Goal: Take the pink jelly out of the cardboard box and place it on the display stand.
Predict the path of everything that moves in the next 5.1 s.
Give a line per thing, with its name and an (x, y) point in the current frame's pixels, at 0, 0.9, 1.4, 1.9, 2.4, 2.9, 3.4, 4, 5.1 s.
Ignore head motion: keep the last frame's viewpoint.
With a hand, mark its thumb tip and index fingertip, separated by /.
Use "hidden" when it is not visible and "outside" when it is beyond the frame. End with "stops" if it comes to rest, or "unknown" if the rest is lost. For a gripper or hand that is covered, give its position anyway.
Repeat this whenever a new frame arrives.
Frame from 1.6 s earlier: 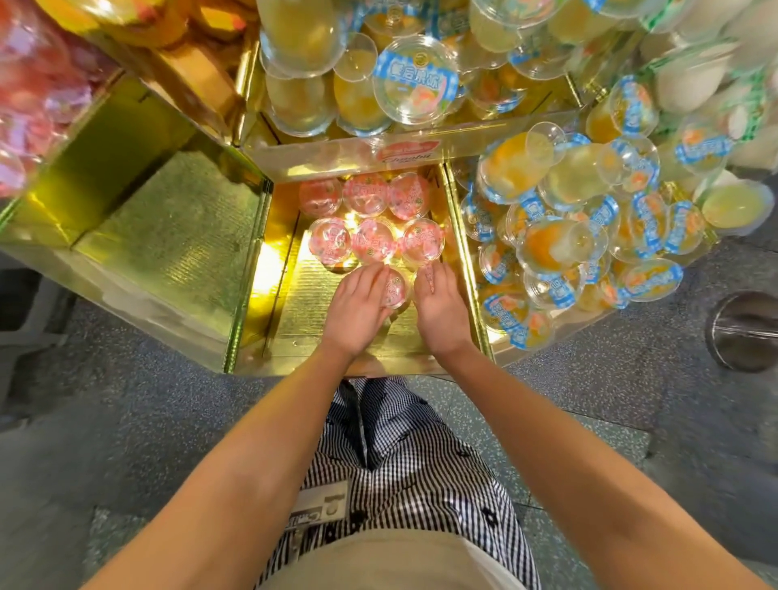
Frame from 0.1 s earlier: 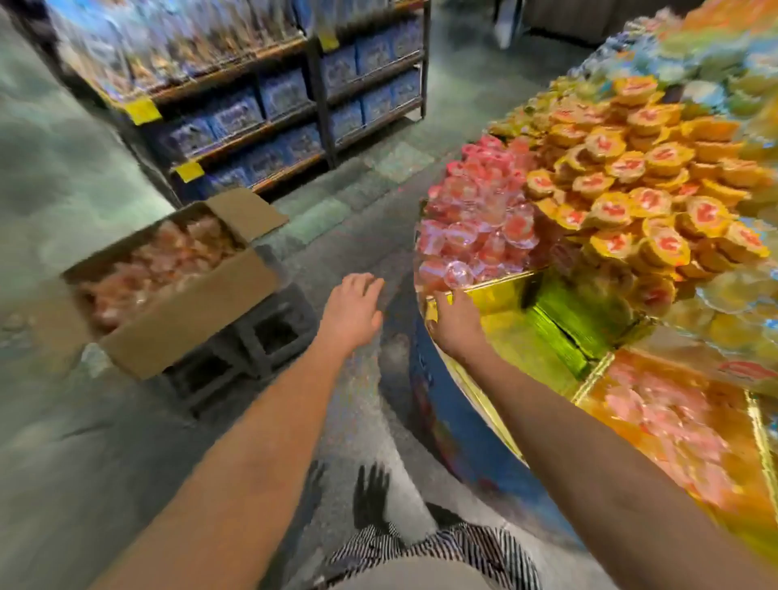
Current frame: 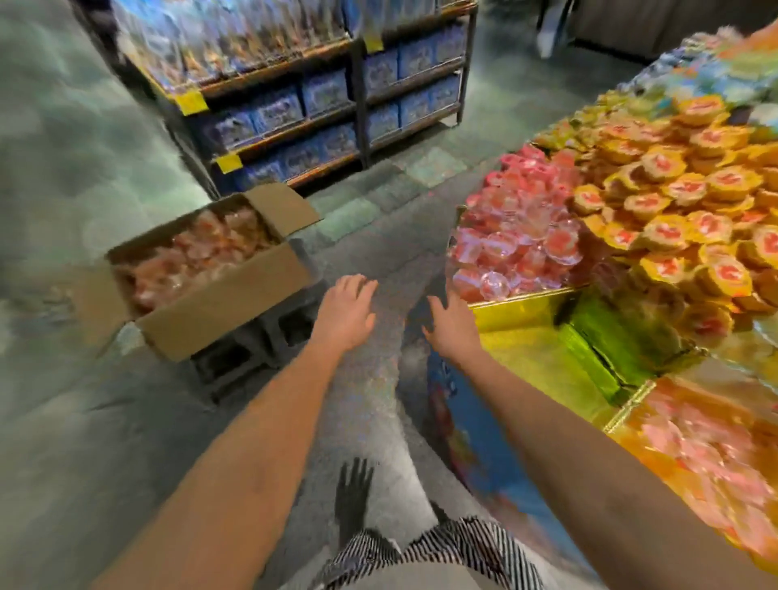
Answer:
pink jelly cup: hidden (225, 272) (225, 272) (225, 272) (224, 271) (220, 241) (288, 194) (426, 281) (661, 428)
pink jelly cup: hidden hidden (262, 251) (262, 251) (257, 252) (249, 226) (318, 198) (448, 319) (709, 477)
left hand: (373, 312)/(371, 278) (187, 244)/(174, 220) (205, 247)/(193, 235) (222, 258)/(213, 254) (230, 265)/(223, 260) (223, 234)/(217, 231) (289, 197)/(289, 194) (421, 297)/(435, 272) (658, 444)/(680, 416)
right hand: (424, 327)/(433, 300) (244, 229)/(243, 213) (258, 233)/(260, 223) (253, 244)/(262, 236) (252, 258)/(261, 250) (245, 232)/(251, 225) (312, 210)/(323, 198) (426, 324)/(456, 314) (674, 475)/(717, 468)

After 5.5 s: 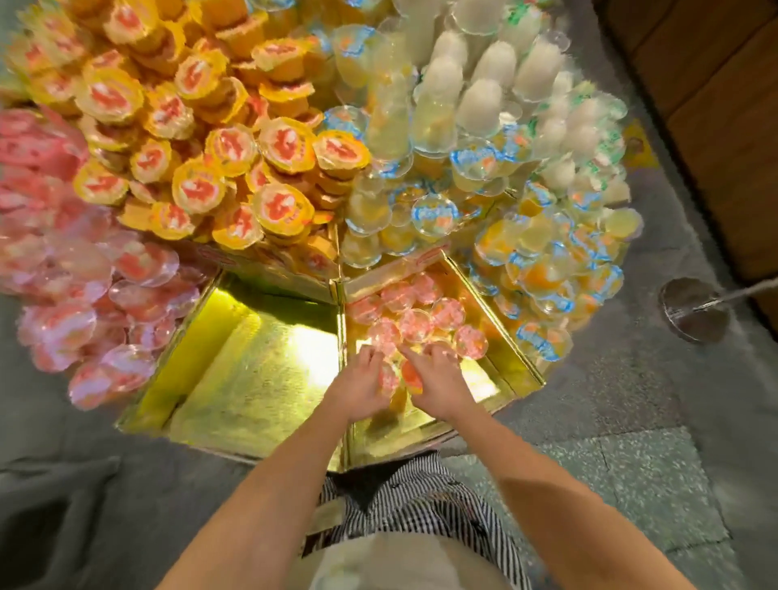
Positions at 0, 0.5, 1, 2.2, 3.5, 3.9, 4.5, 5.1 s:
pink jelly cup: (413, 375) (398, 370) (398, 370) (405, 366) stops
left hand: (391, 394)/(382, 356) (378, 390)/(366, 359) (372, 385)/(364, 352) (253, 404)/(241, 365) outside outside outside outside
right hand: (412, 395)/(402, 343) (413, 388)/(397, 357) (406, 386)/(395, 354) (310, 379)/(314, 348) outside outside outside outside

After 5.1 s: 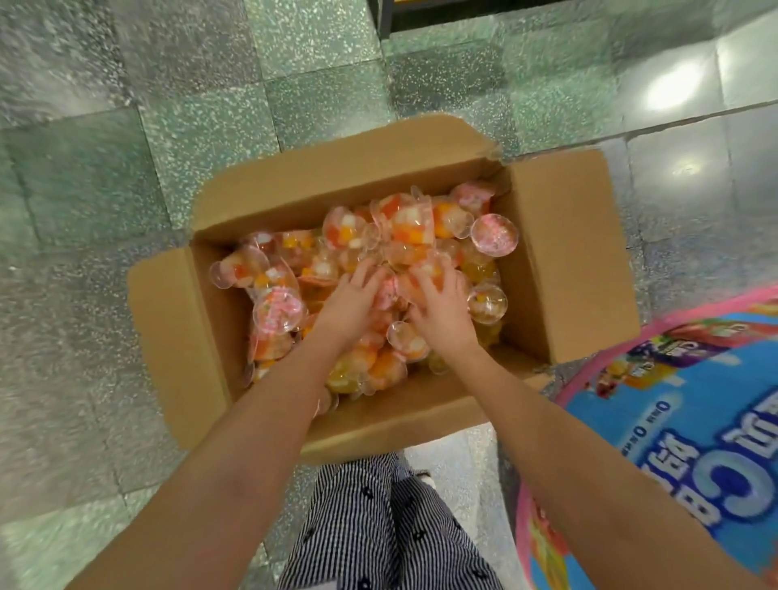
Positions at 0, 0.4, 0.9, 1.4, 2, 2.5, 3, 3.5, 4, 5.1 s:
pink jelly cup: (383, 291) (377, 304) (593, 534) outside outside outside outside outside outside outside
pink jelly cup: (424, 279) (459, 327) outside outside outside outside outside outside outside outside
left hand: (376, 310)/(384, 263) (375, 326)/(380, 263) (593, 567)/(588, 490) outside outside outside outside outside outside outside
right hand: (417, 306)/(413, 270) (444, 338)/(463, 299) outside outside outside outside outside outside outside outside

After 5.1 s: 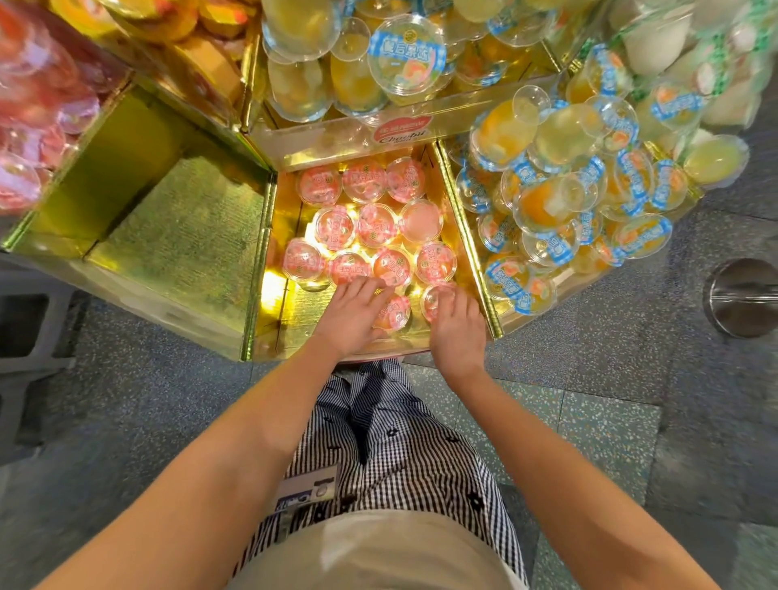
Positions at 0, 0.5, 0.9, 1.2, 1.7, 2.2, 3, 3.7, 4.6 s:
pink jelly cup: (393, 311) (411, 308) stops
left hand: (385, 330)/(391, 281) (408, 328)/(406, 283) (393, 313)/(395, 269) (292, 301)/(290, 260) outside outside outside outside outside
right hand: (444, 323)/(447, 295) (446, 322)/(447, 290) (443, 314)/(445, 270) (359, 294)/(379, 257) outside outside outside outside outside

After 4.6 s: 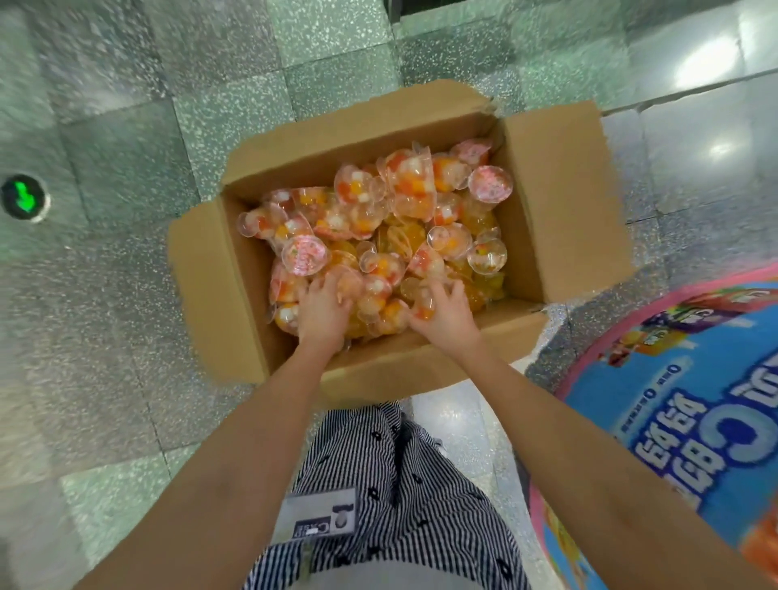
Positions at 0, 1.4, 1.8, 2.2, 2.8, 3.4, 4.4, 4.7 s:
pink jelly cup: (345, 286) outside outside outside outside outside outside outside
pink jelly cup: (424, 302) outside outside outside outside outside outside outside
left hand: (345, 297)/(338, 270) outside outside outside outside outside outside outside
right hand: (404, 313)/(421, 282) outside outside outside outside outside outside outside

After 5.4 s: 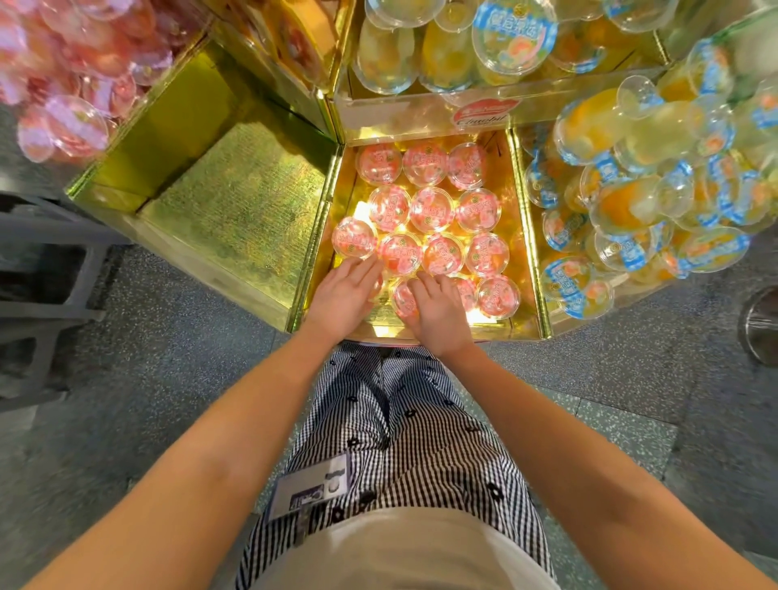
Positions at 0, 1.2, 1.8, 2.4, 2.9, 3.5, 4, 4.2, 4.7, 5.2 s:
pink jelly cup: (408, 299) (392, 298) hidden hidden hidden hidden hidden hidden hidden hidden
left hand: (370, 307)/(378, 262) (250, 253)/(256, 213) outside outside outside outside outside outside outside outside
right hand: (408, 318)/(412, 288) (304, 240)/(329, 211) outside outside outside outside outside outside outside outside

